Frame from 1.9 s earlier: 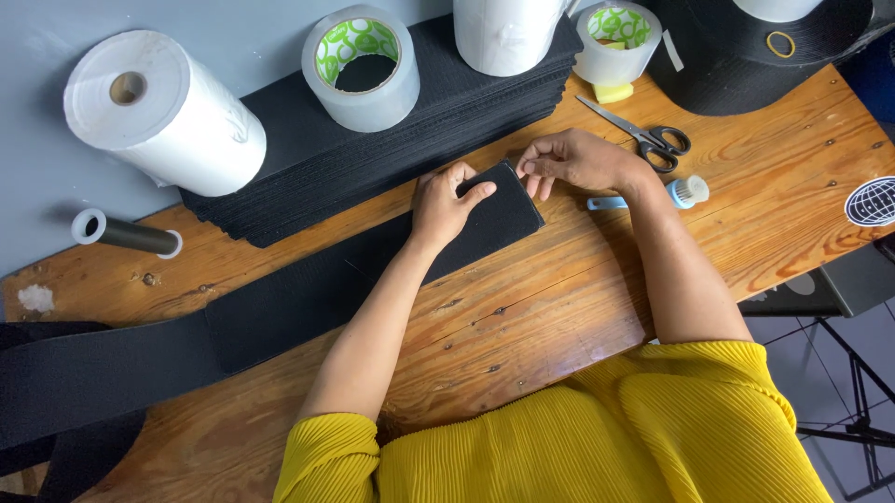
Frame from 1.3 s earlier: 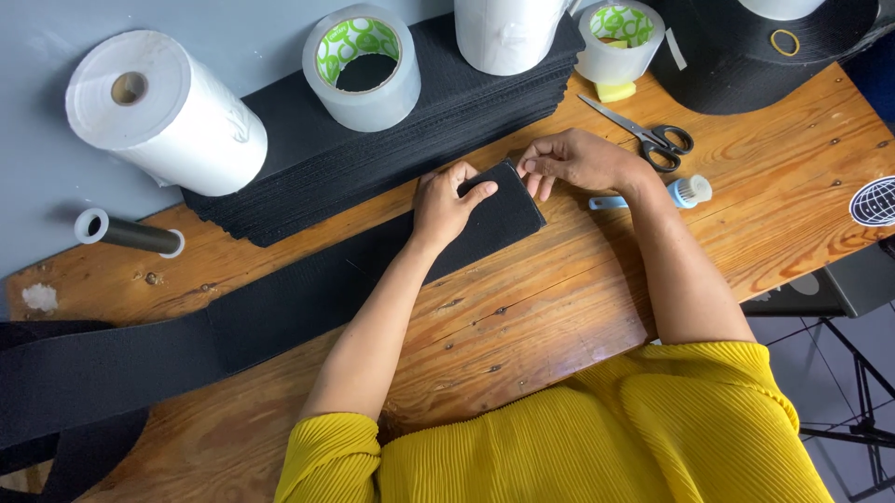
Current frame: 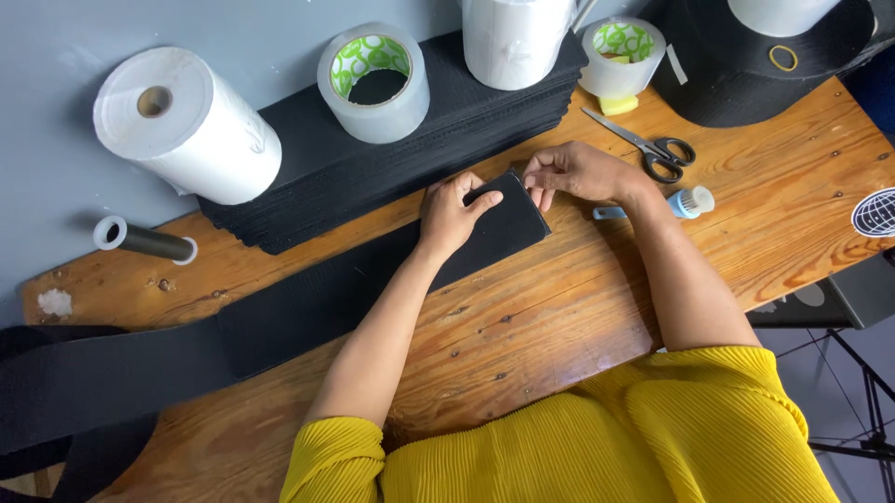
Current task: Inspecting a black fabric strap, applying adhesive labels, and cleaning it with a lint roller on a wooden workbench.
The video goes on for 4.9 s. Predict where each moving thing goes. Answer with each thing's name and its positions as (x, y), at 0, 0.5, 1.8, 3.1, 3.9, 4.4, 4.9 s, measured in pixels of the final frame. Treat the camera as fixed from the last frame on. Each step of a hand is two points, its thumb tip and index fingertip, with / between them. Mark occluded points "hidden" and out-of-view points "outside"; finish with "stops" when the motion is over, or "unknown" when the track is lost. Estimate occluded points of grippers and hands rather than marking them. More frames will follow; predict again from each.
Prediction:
long black fabric strap: (291, 316) (292, 315) (290, 318) (289, 319) (344, 300) (367, 278) (373, 260)
left hand: (499, 191)/(484, 192) (501, 193)/(484, 195) (499, 193)/(486, 195) (497, 192)/(489, 184) (408, 247)/(402, 231) (341, 274)/(334, 258) (294, 271)/(294, 256)
right hand: (526, 187)/(518, 192) (521, 179)/(517, 177) (509, 190)/(524, 195) (511, 198)/(534, 204) (545, 170)/(550, 177) (584, 146)/(582, 155) (595, 140)/(588, 144)

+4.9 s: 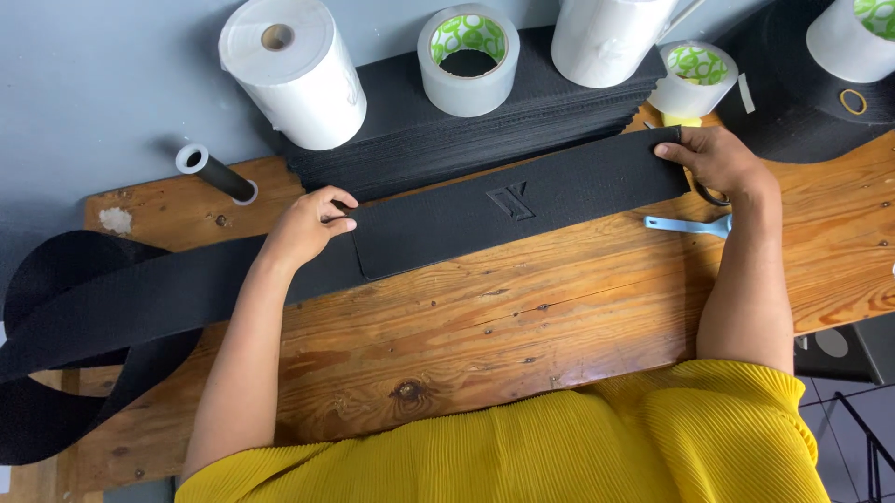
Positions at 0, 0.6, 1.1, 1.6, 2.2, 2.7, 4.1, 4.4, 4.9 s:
long black fabric strap: (427, 228) (426, 232) (421, 232) (413, 237) (406, 241) (401, 244) (406, 240) (387, 248) (377, 251)
left hand: (353, 224)/(355, 210) (354, 228)/(356, 216) (348, 227)/(350, 216) (341, 228)/(343, 217) (338, 229)/(339, 224) (326, 234)/(329, 227) (338, 229)/(342, 223) (311, 238)/(320, 229) (349, 224)/(355, 211)
right hand: (658, 149)/(649, 153) (654, 152)/(644, 153) (650, 156)/(639, 157) (639, 162)/(674, 171) (630, 171)/(655, 182) (627, 183)/(637, 179) (629, 171)/(660, 171) (616, 184)/(630, 184) (601, 187)/(619, 191)

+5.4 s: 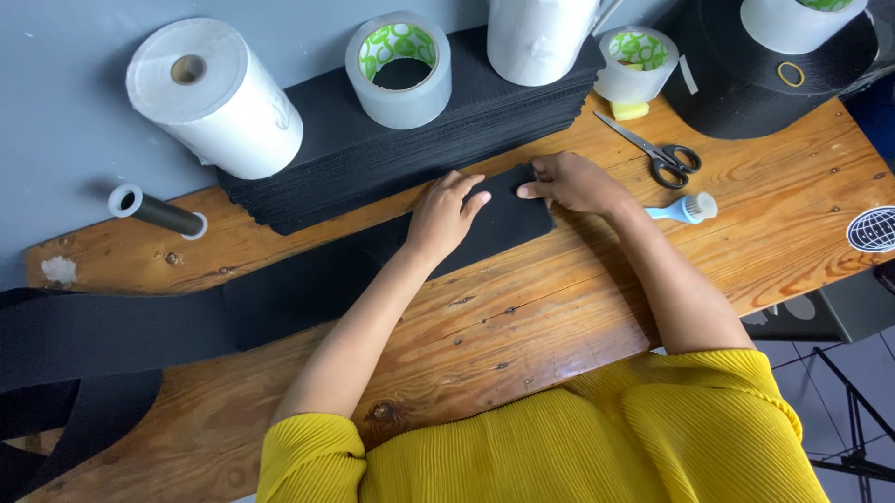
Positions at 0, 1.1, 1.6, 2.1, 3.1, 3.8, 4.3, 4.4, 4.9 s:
long black fabric strap: (299, 295) (267, 307) stops
right hand: (521, 194)/(542, 195) (514, 212)/(520, 234) (521, 232)/(530, 242) (526, 230)/(529, 239) (521, 233)/(532, 241) (517, 233)/(528, 241) (520, 237)/(534, 242) (520, 236)/(538, 240) (522, 234)/(542, 239)

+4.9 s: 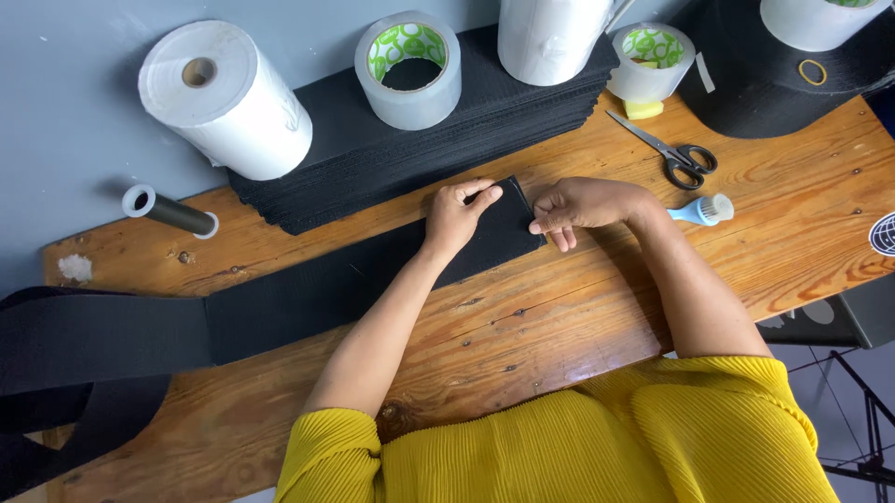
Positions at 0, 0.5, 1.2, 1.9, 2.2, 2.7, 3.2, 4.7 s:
long black fabric strap: (280, 309) (279, 309) (278, 308) (309, 298) (373, 278) (398, 252) (406, 241) (379, 257)
left hand: (498, 186)/(496, 180) (499, 184)/(497, 179) (501, 187)/(498, 180) (487, 199)/(482, 182) (443, 219)/(439, 202) (371, 251)/(366, 238) (341, 242)/(345, 230) (292, 253)/(314, 245)
right hand: (530, 234)/(550, 239) (531, 232)/(550, 240) (510, 216)/(530, 221) (546, 189)/(559, 196) (580, 172)/(592, 175) (610, 146)/(651, 154) (619, 141)/(626, 146) (599, 161)/(628, 168)

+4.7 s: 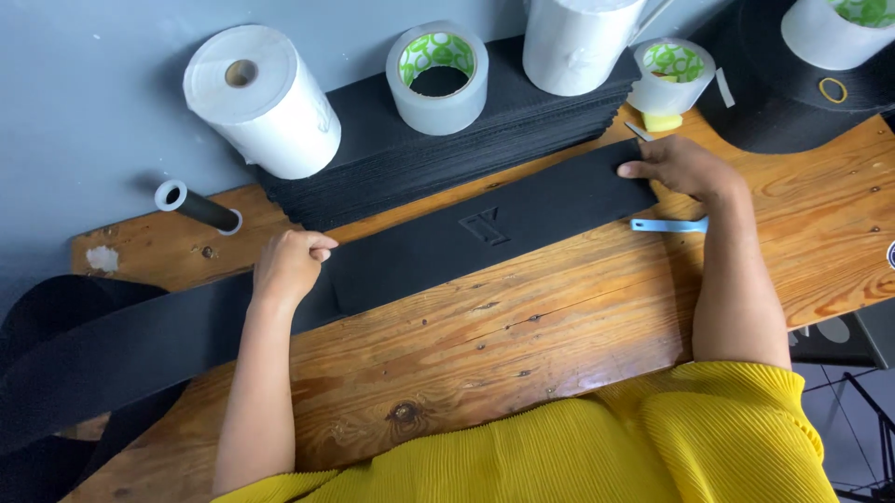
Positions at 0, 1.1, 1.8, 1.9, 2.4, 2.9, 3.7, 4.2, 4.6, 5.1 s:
long black fabric strap: (400, 258) (392, 263) (379, 270) (376, 272) (360, 278) (352, 272) (345, 271) (345, 271) (386, 261) (414, 250)
left hand: (315, 252)/(336, 245) (309, 261)/(316, 257) (281, 268)/(302, 277) (291, 271)/(298, 271) (279, 273)/(281, 275) (274, 268)/(277, 265) (266, 262)/(269, 258) (268, 263)/(269, 258) (309, 253)/(313, 253) (334, 250)/(338, 247)
right hand: (620, 171)/(648, 179) (607, 173)/(610, 174) (597, 178)/(634, 184) (602, 181)/(609, 185) (584, 188)/(595, 198) (566, 191)/(578, 201) (561, 198)/(579, 207) (568, 195)/(585, 203) (607, 172)/(645, 179) (635, 159)/(631, 160)

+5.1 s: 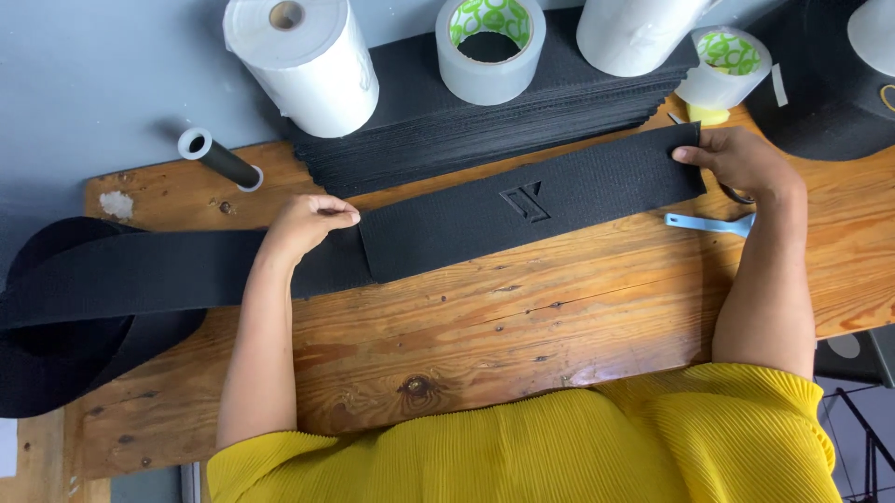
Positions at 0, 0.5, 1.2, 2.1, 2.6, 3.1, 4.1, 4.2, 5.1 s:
long black fabric strap: (438, 226) (432, 231) (403, 238) (342, 253) (328, 257) stops
left hand: (357, 219)/(360, 216) (354, 219)/(355, 220) (324, 220)/(334, 221) (555, 168)/(552, 152) (571, 173)/(555, 168) stops
right hand: (676, 153)/(670, 154) (670, 158)/(679, 176) (654, 171)/(659, 176) (577, 190)/(586, 201) (565, 199)/(575, 212) (590, 213)/(588, 224) (586, 221)/(584, 233) (587, 221)/(586, 234) (572, 206)/(589, 219)

